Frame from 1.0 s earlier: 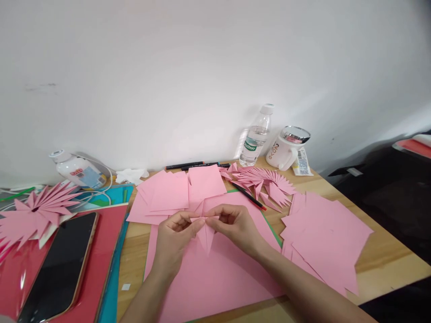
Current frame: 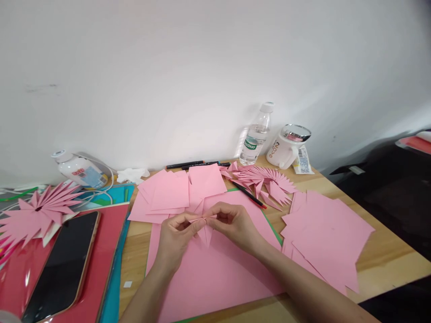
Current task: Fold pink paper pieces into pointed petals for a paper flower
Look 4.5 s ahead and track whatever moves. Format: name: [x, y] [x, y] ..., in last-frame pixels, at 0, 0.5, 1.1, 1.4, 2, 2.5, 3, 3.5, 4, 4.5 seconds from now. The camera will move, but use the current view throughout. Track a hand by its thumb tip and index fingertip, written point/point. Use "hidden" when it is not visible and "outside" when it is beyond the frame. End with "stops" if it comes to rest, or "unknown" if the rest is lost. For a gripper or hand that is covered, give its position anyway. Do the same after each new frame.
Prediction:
small folded pink paper petal: [205, 228] [205, 228] [206, 227] [206, 232] [198, 211] [200, 209] [200, 209] [200, 210] [200, 212] [197, 218]
left hand: [207, 221]/[205, 223] [204, 222]/[202, 225] [201, 216]/[199, 230] [202, 219]/[199, 235] [197, 212]/[190, 203] [199, 216]/[191, 211] [201, 219]/[198, 225] [201, 219]/[199, 224] [203, 219]/[195, 215] [201, 218]/[195, 231]
right hand: [206, 221]/[206, 222] [208, 219]/[211, 216] [209, 217]/[208, 216] [207, 220]/[209, 223] [206, 223]/[205, 225] [208, 216]/[212, 215] [206, 220]/[213, 218] [207, 218]/[209, 217] [207, 218]/[209, 212] [206, 223]/[206, 218]

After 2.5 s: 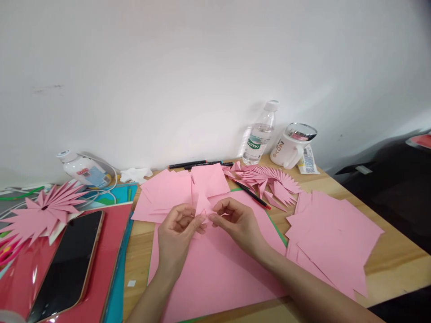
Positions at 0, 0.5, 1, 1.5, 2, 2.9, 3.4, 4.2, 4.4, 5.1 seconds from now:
small folded pink paper petal: [203, 209] [204, 209] [203, 210] [204, 212] [200, 218] [205, 219] [204, 220] [201, 216] [198, 218] [197, 222]
left hand: [203, 216]/[194, 211] [204, 219]/[201, 225] [204, 219]/[202, 223] [206, 219]/[198, 215] [204, 218]/[198, 231] [209, 222]/[202, 233] [206, 219]/[203, 229] [204, 217]/[203, 223] [201, 216]/[200, 221] [200, 220]/[197, 221]
right hand: [211, 216]/[215, 215] [209, 220]/[217, 218] [210, 218]/[213, 217] [210, 218]/[212, 212] [210, 223]/[210, 218] [201, 241]/[202, 216] [207, 233]/[206, 223] [208, 219]/[211, 222] [209, 222]/[211, 221] [216, 224]/[210, 226]

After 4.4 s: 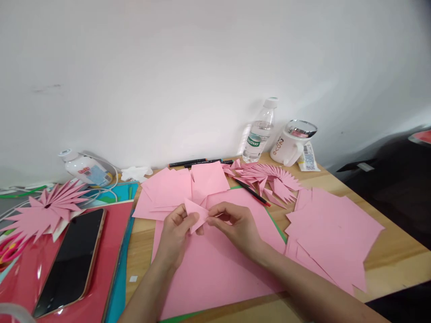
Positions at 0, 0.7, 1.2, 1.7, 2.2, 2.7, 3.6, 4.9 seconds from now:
small folded pink paper petal: [197, 214] [196, 219] [197, 222] [203, 225] [206, 226] [209, 223] [201, 210] [208, 216]
left hand: [201, 213]/[200, 218] [199, 217]/[197, 218] [199, 221]/[195, 218] [205, 221]/[200, 222] [210, 223]/[206, 198] [215, 220]/[205, 197] [210, 215]/[200, 208] [209, 217]/[208, 227]
right hand: [208, 219]/[210, 218] [216, 220]/[209, 222] [216, 222]/[209, 224] [210, 208]/[211, 225] [206, 216]/[214, 232] [209, 212]/[218, 227] [207, 214]/[210, 217] [211, 214]/[215, 221]

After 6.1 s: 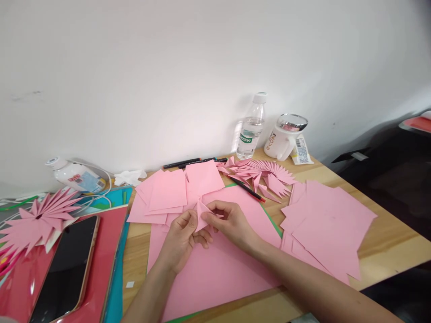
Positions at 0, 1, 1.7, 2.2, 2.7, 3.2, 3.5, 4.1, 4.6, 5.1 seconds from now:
small folded pink paper petal: [201, 215] [201, 219] [204, 205] [203, 208] [202, 206] [202, 208] stops
left hand: [200, 212]/[205, 222] [203, 217]/[205, 223] [206, 217]/[202, 210] [203, 217]/[198, 209] [197, 221]/[202, 213] [200, 215]/[198, 210] [201, 216]/[197, 212] [201, 219]/[198, 212] [199, 217]/[193, 209] [197, 219]/[199, 213]
right hand: [203, 214]/[206, 221] [202, 215]/[204, 219] [207, 206]/[212, 209] [209, 211]/[206, 213] [200, 218]/[206, 215] [207, 208]/[207, 208] [205, 212]/[202, 213] [204, 213]/[202, 205] stops

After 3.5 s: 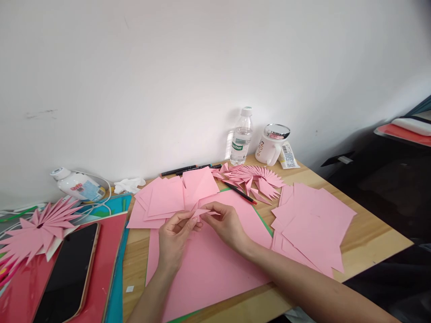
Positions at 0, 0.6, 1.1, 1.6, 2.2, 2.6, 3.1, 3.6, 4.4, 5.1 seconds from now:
left hand: [197, 218]/[194, 215] [198, 221]/[195, 215] [196, 219]/[190, 213] [194, 221]/[195, 216] [193, 218]/[186, 209] [194, 218]/[192, 215] [195, 219]/[195, 214] [197, 222]/[196, 218] [193, 221]/[192, 210] [195, 222]/[196, 215]

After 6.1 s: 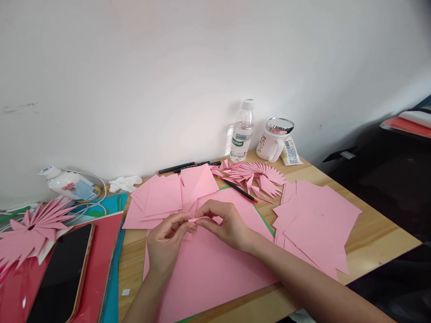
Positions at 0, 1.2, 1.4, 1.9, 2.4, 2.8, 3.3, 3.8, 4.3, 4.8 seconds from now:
small folded pink paper petal: [195, 220] [201, 217] [201, 217] [198, 215] [197, 212] [196, 218] [198, 219] [202, 225] [199, 219] [189, 223]
left hand: [192, 222]/[191, 218] [196, 224]/[196, 214] [199, 224]/[199, 219] [194, 222]/[192, 216] [197, 220]/[194, 215] [200, 226]/[199, 226] [192, 232]/[187, 245] [194, 232]/[191, 241] [194, 228]/[190, 240] [195, 220]/[190, 231]
right hand: [197, 221]/[198, 224] [199, 224]/[198, 211] [198, 223]/[201, 212] [202, 223]/[205, 208] [205, 211]/[203, 205] [199, 221]/[194, 213] [197, 227]/[198, 221] [195, 246]/[198, 237] [192, 240]/[193, 220] [195, 229]/[195, 227]

